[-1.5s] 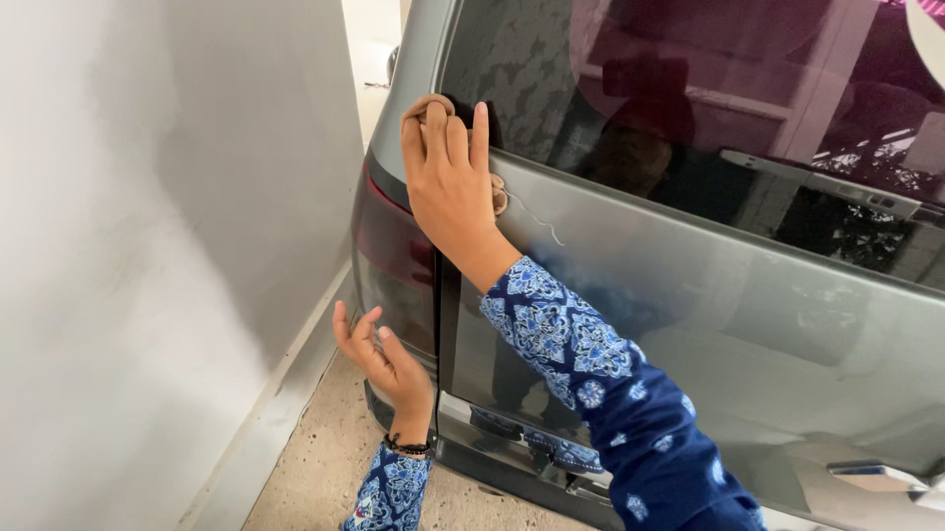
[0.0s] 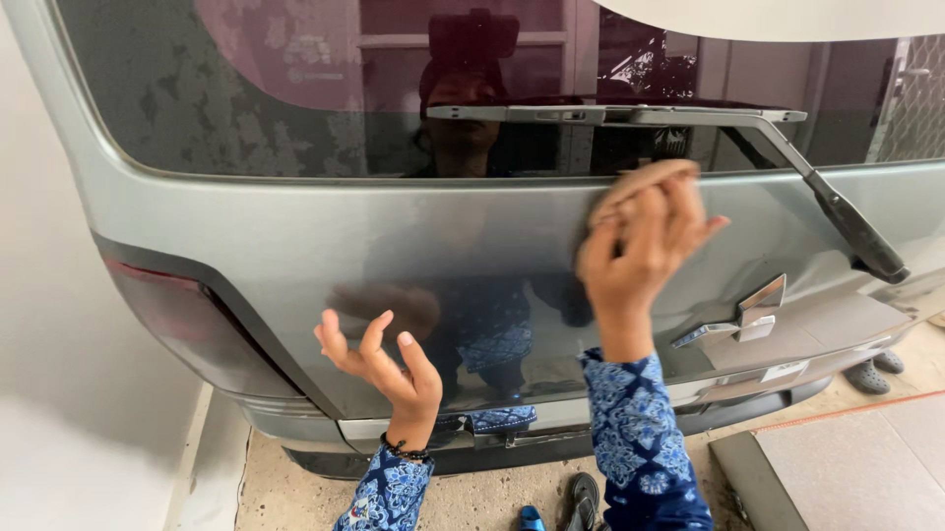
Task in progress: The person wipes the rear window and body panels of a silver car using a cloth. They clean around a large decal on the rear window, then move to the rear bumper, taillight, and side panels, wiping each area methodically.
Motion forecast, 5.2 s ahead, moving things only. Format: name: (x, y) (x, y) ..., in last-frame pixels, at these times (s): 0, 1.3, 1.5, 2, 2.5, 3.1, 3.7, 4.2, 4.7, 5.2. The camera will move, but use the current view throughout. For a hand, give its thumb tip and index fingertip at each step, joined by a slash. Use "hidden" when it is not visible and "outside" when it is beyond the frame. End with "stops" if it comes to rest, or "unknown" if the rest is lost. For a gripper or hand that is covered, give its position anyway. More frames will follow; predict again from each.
tan cleaning cloth: (638, 199) (727, 217) (656, 224) (661, 228) (612, 232) (370, 305) (277, 337) (301, 325) (254, 340) (246, 342)
left hand: (402, 332)/(387, 315) (489, 309)/(471, 296) (483, 310)/(465, 298) (471, 318)/(454, 308) (410, 363)/(394, 352) (299, 433)/(290, 420) (216, 450)/(218, 438) (199, 448)/(201, 437) (184, 448)/(192, 434) (181, 450)/(188, 436)
right hand: (617, 208)/(631, 184) (707, 225)/(728, 204) (629, 244)/(636, 220) (631, 249)/(641, 222) (587, 260)/(581, 235) (396, 335)/(359, 319) (302, 362)/(266, 341) (314, 383)/(276, 343) (252, 352)/(221, 350) (243, 371)/(205, 344)

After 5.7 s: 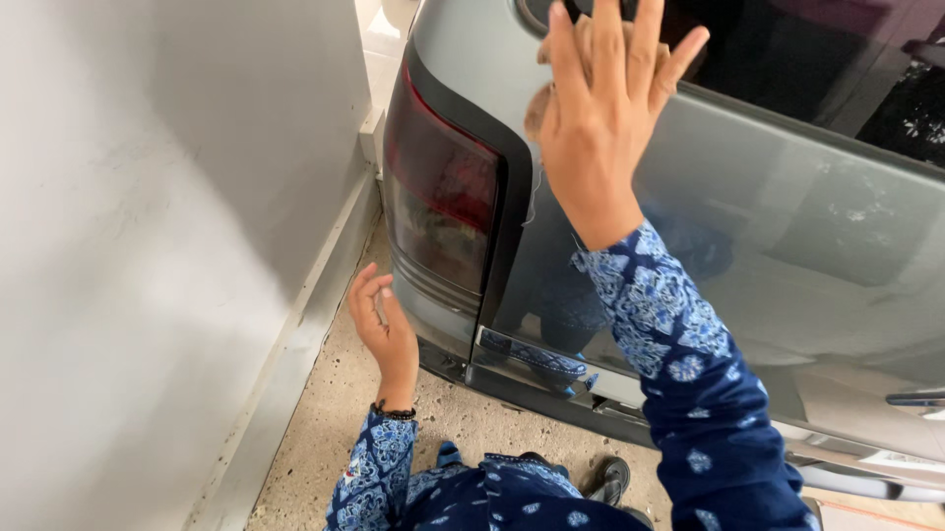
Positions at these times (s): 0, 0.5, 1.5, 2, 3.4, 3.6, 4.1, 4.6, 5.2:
tan cleaning cloth: (588, 74) (577, 53) outside outside outside outside outside outside outside
left hand: (387, 292)/(392, 281) (406, 200)/(413, 189) outside outside outside outside outside outside (612, 55)/(614, 36)
right hand: (561, 71)/(553, 13) (560, 40)/outside outside outside outside outside outside outside outside

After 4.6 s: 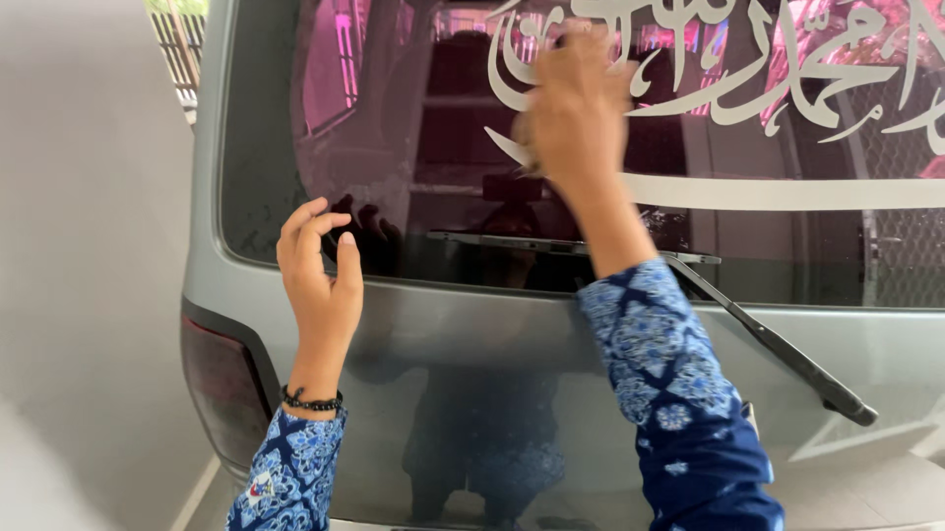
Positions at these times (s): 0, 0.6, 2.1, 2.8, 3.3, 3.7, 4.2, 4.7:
tan cleaning cloth: (564, 100) (503, 194) (794, 234) (817, 150) (738, 130) (893, 124) (720, 113) (853, 125)
left hand: (350, 236)/(346, 222) (383, 308)/(382, 294) (427, 359)/(417, 344) (565, 355)/(556, 336) (651, 299)/(645, 278) (603, 279)/(594, 258) (598, 277)/(586, 252) (596, 287)/(589, 263)
right hand: (542, 95)/(545, 54) (468, 207)/(469, 155) (783, 254)/(771, 233) (806, 188)/(801, 141) (741, 169)/(717, 131) (872, 128)/(889, 80) (711, 144)/(689, 110) (816, 143)/(843, 98)

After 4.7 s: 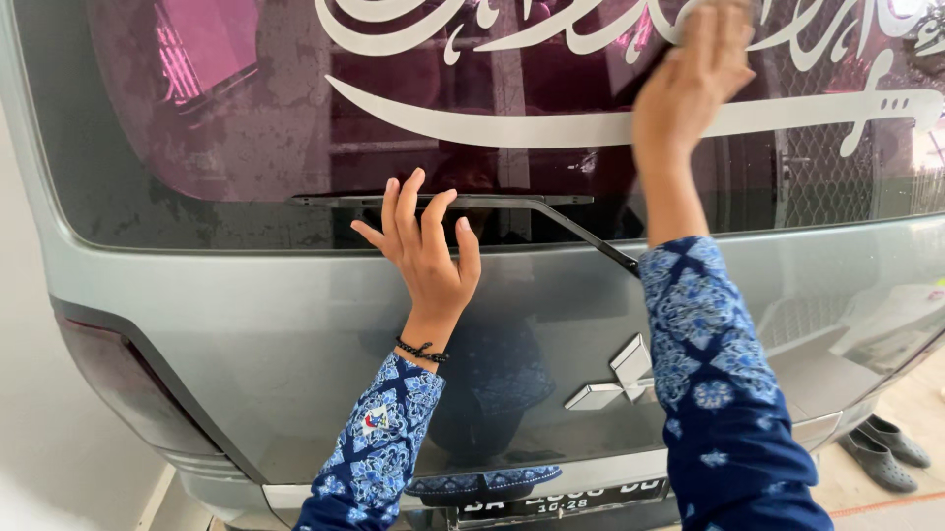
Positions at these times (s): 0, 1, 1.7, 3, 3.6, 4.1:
tan cleaning cloth: (712, 35) outside outside (570, 158) (443, 157) (548, 156)
left hand: (462, 219)/(453, 193) (468, 208)/(453, 183) (468, 207)/(451, 185) (447, 193)/(438, 173) (436, 201)/(427, 182) (439, 202)/(431, 181)
right hand: (681, 57)/(702, 6) outside outside (600, 174)/(553, 162) (468, 167)/(409, 144) (577, 168)/(526, 138)

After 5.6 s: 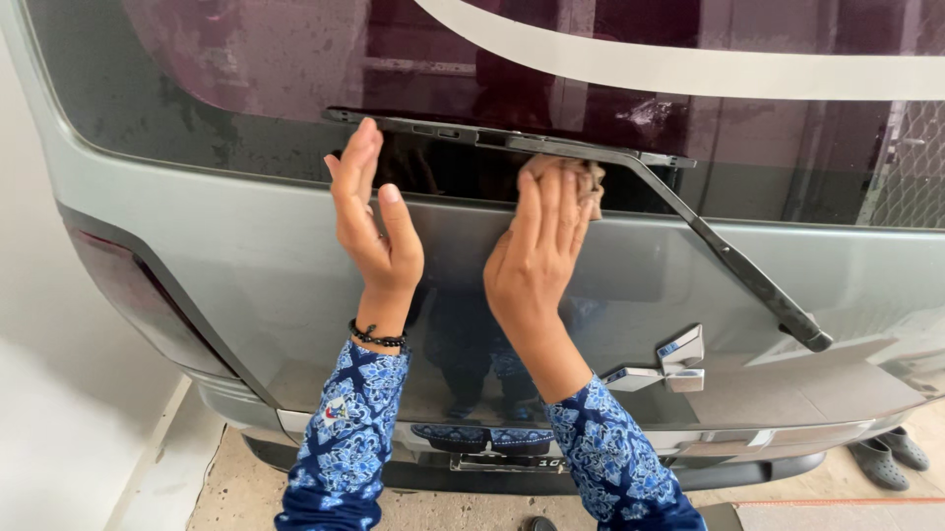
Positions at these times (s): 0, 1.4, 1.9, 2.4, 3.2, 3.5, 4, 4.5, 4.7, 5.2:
tan cleaning cloth: (564, 186) (462, 165) (339, 195) (206, 182) (167, 147) (179, 177) (125, 132) (144, 209) (123, 248) (135, 260)
left hand: (386, 183)/(369, 140) (202, 280)/(194, 255) (169, 420)/(165, 402) (57, 430)/(60, 411) (53, 430)/(64, 411) (64, 428)/(74, 409) (78, 440)/(86, 421) (88, 431)/(99, 412) (88, 435)/(101, 416) (76, 457)/(86, 438)
right hand: (520, 224)/(532, 174) (441, 218)/(427, 173) (320, 248)/(300, 200) (187, 235)/(166, 190) (149, 195)/(130, 156) (182, 222)/(140, 171) (141, 191)/(52, 130) (137, 263)/(99, 212) (121, 309)/(86, 259) (137, 311)/(102, 268)

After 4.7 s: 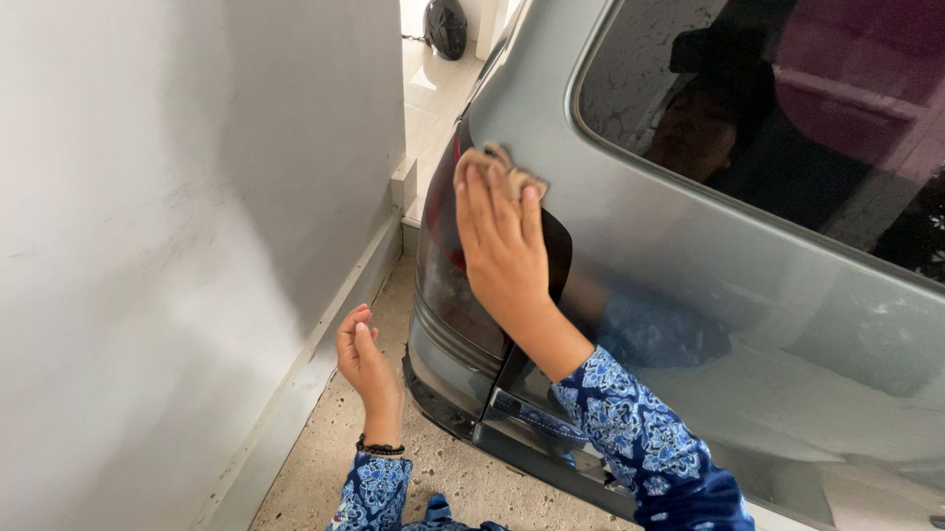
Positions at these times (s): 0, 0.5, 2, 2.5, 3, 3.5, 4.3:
tan cleaning cloth: (498, 177) (492, 189) (453, 273) (497, 319) (537, 275) (526, 359) (604, 350)
left hand: (358, 326)/(367, 313) (346, 341)/(354, 328) (343, 348)/(349, 335) (347, 350)/(354, 337) (359, 346)/(365, 334) (375, 348)/(383, 337) (379, 346)/(388, 338)
right hand: (474, 229)/(467, 179) (475, 233)/(466, 190) (454, 312)/(445, 277) (503, 357)/(483, 326) (517, 302)/(507, 267) (536, 392)/(507, 363) (576, 363)/(580, 340)

